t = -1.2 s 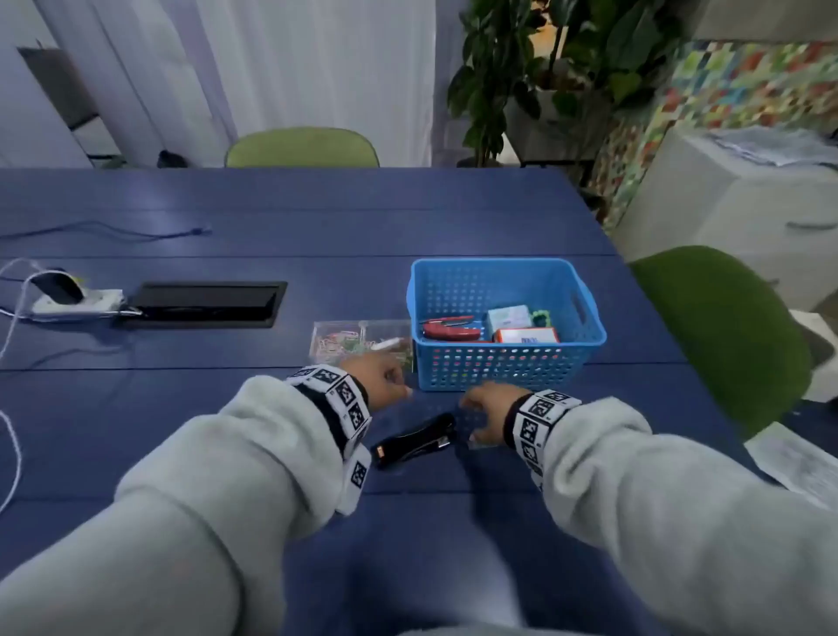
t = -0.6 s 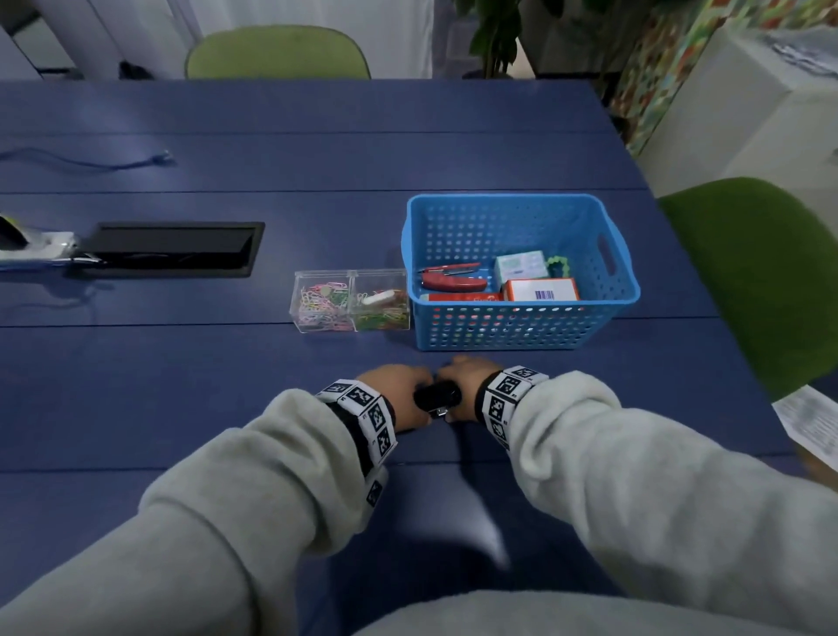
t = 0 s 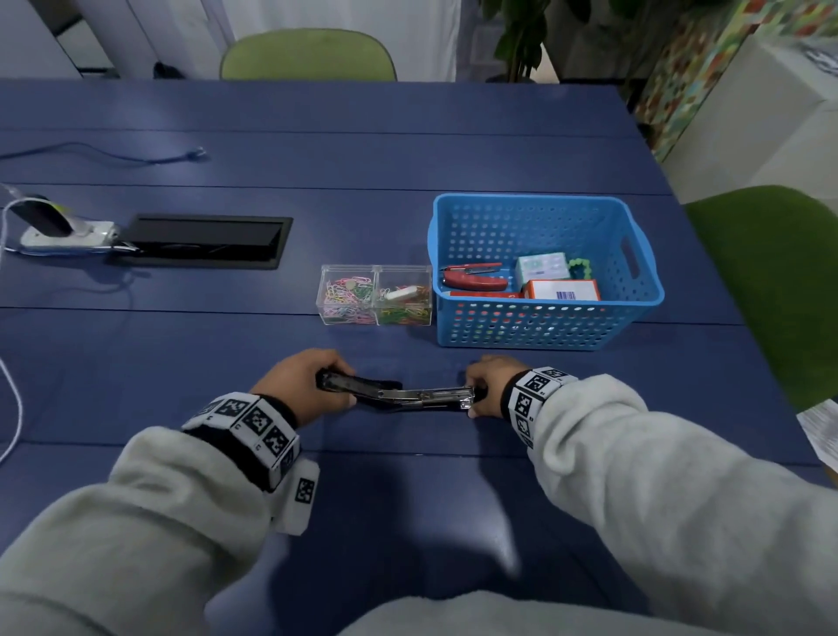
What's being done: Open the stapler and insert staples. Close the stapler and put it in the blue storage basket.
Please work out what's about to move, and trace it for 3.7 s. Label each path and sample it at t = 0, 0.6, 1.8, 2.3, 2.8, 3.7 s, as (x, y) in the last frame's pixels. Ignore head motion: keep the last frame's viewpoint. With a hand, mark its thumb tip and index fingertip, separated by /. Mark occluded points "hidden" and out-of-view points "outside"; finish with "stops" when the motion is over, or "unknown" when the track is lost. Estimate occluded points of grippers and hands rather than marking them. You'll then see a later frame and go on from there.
black stapler: (406, 395) (439, 399) (433, 401) (427, 401) (418, 399) (434, 371)
left hand: (353, 400)/(354, 380) (402, 412)/(415, 377) (400, 409)/(421, 387) (402, 407)/(423, 386) (383, 414)/(391, 372) (427, 383)/(430, 349)
right hand: (466, 412)/(470, 389) (478, 416)/(470, 378) (467, 399)/(465, 398) (456, 397)/(454, 392) (455, 404)/(456, 395) (453, 380)/(449, 362)

